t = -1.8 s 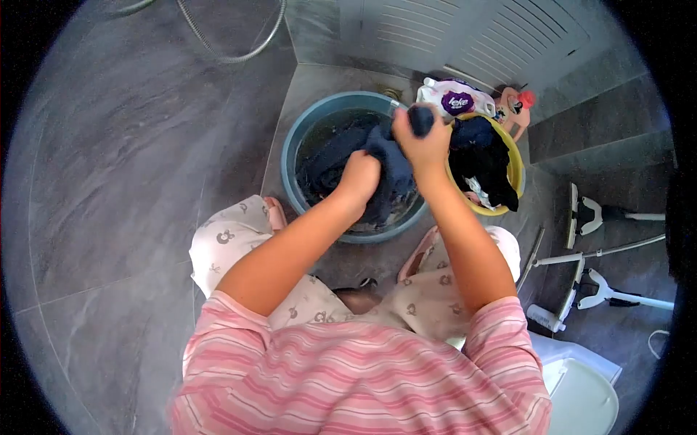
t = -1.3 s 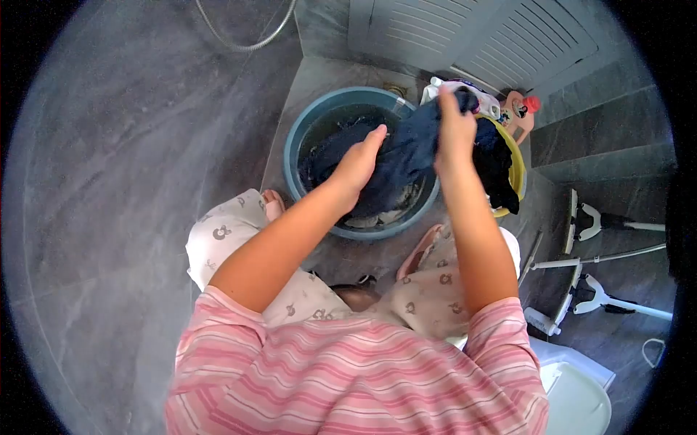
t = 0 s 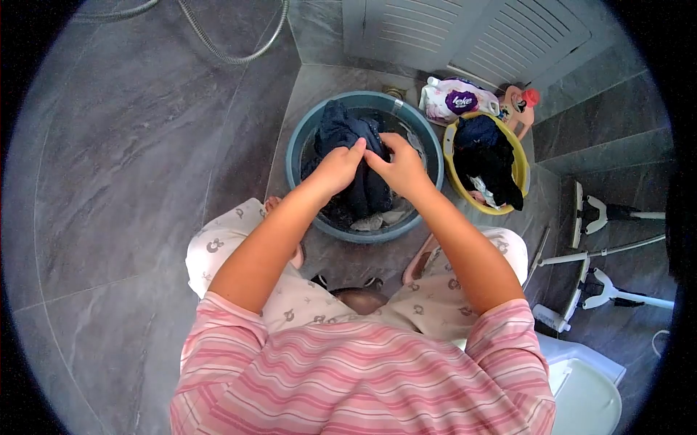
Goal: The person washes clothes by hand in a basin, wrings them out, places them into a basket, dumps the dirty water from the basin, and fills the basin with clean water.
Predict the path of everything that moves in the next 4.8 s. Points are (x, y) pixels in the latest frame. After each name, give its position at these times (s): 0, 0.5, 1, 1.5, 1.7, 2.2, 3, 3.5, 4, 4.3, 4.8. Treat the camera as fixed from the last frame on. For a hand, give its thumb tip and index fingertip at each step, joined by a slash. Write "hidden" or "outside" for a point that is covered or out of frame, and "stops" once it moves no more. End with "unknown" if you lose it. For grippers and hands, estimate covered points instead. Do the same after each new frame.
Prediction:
dark blue jeans: (359, 174) (374, 136) (371, 123) (377, 139) (372, 151) (364, 176) (402, 135) (384, 147) (358, 137) (382, 165) (370, 164)
left hand: (363, 138)/(358, 164) (333, 101)/(338, 121) (264, 67)/(284, 82) (295, 78)/(270, 110) (308, 102)/(270, 109) (303, 168)/(290, 157) (301, 59)/(327, 78) (354, 101)/(376, 117) (363, 103)/(359, 108) (366, 104)/(377, 127) (342, 118)/(335, 116)
right hand: (369, 153)/(377, 140) (429, 116)/(421, 122) (485, 102)/(473, 100) (492, 103)/(484, 108) (474, 109)/(469, 120) (438, 173)/(441, 152) (510, 103)/(487, 95) (359, 169)/(395, 167) (331, 169)/(353, 168) (392, 98)/(409, 107) (427, 116)/(431, 120)

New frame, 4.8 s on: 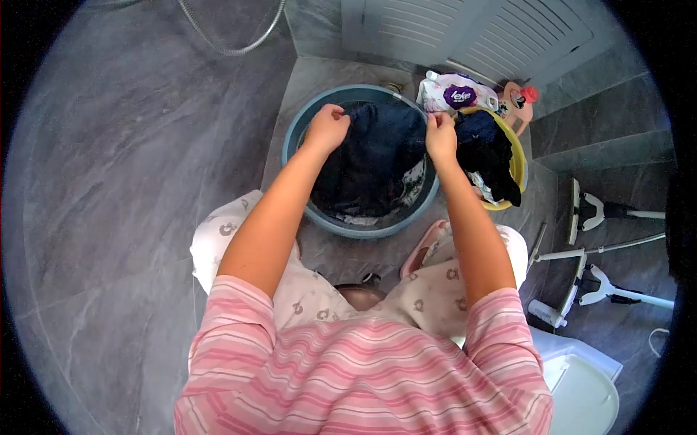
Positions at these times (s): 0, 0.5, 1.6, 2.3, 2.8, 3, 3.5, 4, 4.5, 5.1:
dark blue jeans: (372, 158) (360, 143) (367, 148) (373, 147) (375, 147) (372, 146) (374, 154) (387, 142) (358, 144) (351, 154)
left hand: (347, 114)/(340, 112) (342, 202)/(350, 166) (328, 197)/(331, 171) (334, 201)/(329, 196) (337, 196)/(335, 186) (347, 199)/(342, 184) (327, 144)/(323, 137) (357, 95)/(357, 95) (340, 77)/(349, 91) (295, 169)/(293, 175)
right hand: (427, 113)/(431, 117) (365, 209)/(358, 173) (402, 146)/(399, 153) (413, 148)/(418, 157) (392, 191)/(396, 192) (400, 168)/(406, 170) (437, 136)/(440, 142) (452, 111)/(453, 115) (358, 195)/(364, 181) (391, 151)/(395, 155)

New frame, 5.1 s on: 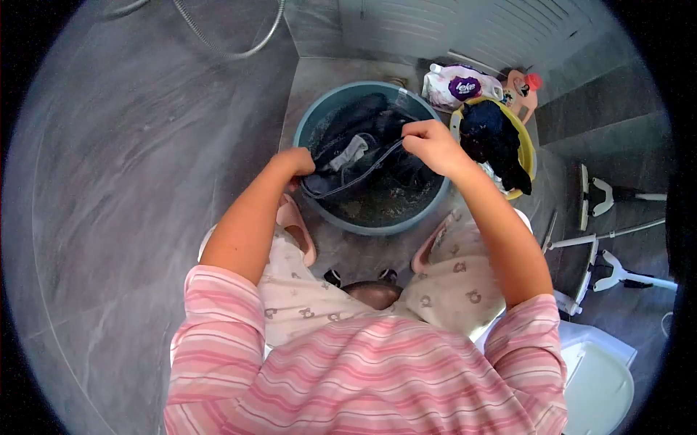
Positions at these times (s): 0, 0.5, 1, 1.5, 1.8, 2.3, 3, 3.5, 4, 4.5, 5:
dark blue jeans: (363, 150) (386, 161) (384, 162) (376, 156) (375, 158) (383, 166) (382, 165) (387, 148) (409, 102) (479, 102) (398, 131)
left hand: (306, 168)/(304, 175) (347, 202)/(343, 185) (356, 183)/(336, 175) (356, 180)/(348, 179) (355, 186)/(349, 182) (328, 166)/(342, 162) (378, 152)/(373, 140) (411, 137)/(395, 65) (394, 185)/(393, 146) (372, 99)/(375, 100) (335, 66)/(334, 57)
right hand: (404, 144)/(408, 149) (438, 161)/(439, 157) (425, 162)/(441, 152) (390, 177)/(398, 168) (393, 175)/(397, 173) (435, 171)/(441, 157) (418, 174)/(420, 136) (394, 112)/(405, 92) (469, 87)/(487, 47) (572, 95)/(564, 80) (459, 115)/(448, 117)

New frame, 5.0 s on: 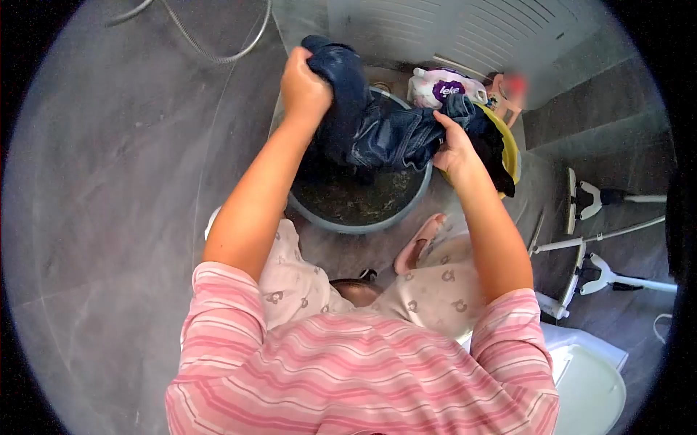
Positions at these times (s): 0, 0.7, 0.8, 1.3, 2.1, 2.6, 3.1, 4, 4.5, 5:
dark blue jeans: (370, 125) (366, 144) (366, 142) (379, 121) (386, 112) (377, 119) (413, 95) (439, 109) (438, 77) (398, 66)
left hand: (311, 64)/(310, 56) (374, 102)/(387, 90) (363, 105)/(375, 89) (363, 141)/(360, 87) (382, 71)/(380, 39) (375, 110)/(365, 5) (432, 84)/(422, 60) (389, 172)/(386, 83) (421, 136)/(407, 81) (393, 122)/(381, 83)
right hand: (433, 112)/(423, 114) (362, 126)/(397, 79) (365, 123)/(392, 83) (387, 117)/(406, 73) (370, 148)/(370, 91) (370, 128)/(384, 80) (369, 130)/(389, 91) (436, 136)/(449, 95) (433, 90)/(443, 61) (385, 82)/(418, 39)

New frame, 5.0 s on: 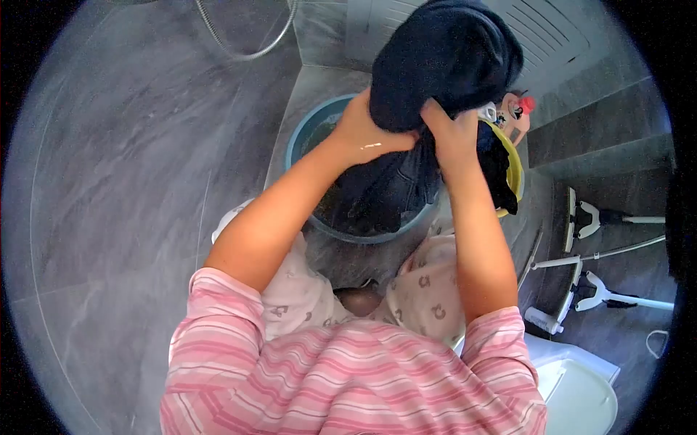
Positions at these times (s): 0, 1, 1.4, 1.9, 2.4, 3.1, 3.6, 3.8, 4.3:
dark blue jeans: (425, 87) (441, 85) (433, 77) (498, 101) (479, 89) (474, 72) (440, 57) (415, 68) (471, 92)
left hand: (414, 141)/(404, 101) (434, 117)/(424, 77) (428, 102)/(416, 62) (418, 178)/(419, 82) (435, 148)/(417, 107) (426, 187)/(425, 98) (438, 128)/(414, 70) (431, 105)/(405, 62) (478, 175)/(476, 102)
right hand: (414, 104)/(446, 62) (380, 170)/(398, 109) (374, 157)/(400, 104) (423, 133)/(442, 105) (425, 116)/(454, 88) (422, 117)/(452, 81) (516, 90)/(470, 73) (452, 96)/(411, 94) (461, 109)/(420, 89)

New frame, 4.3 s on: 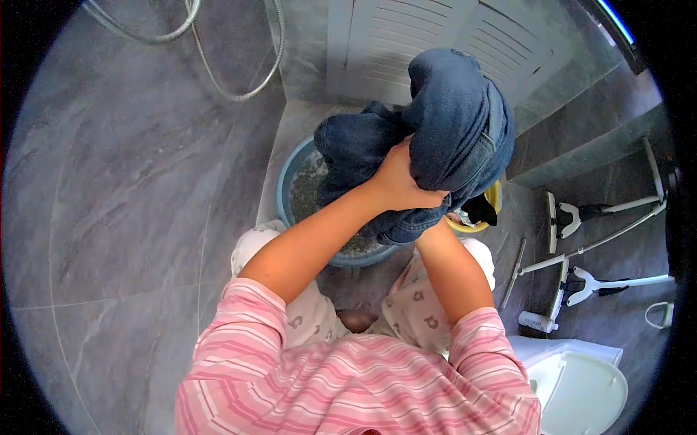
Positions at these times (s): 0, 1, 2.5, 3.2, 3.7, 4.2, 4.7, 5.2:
dark blue jeans: (436, 130) (400, 122) (439, 160) (416, 154) (408, 154) (401, 159) (418, 116) (390, 122)
left hand: (445, 193)/(440, 138) (406, 154)/(392, 109) (402, 202)/(390, 149) (357, 146)/(396, 147) (353, 142)/(392, 140) (345, 152)/(386, 154) (349, 149)/(366, 142) (333, 144)/(353, 129)
right hand: (428, 145)/(398, 131) (409, 168)/(413, 134) (463, 162)/(442, 140) (456, 148)/(422, 121) (447, 145)/(412, 118) (435, 139)/(422, 125) (371, 133)/(423, 116) (329, 163)/(368, 133)

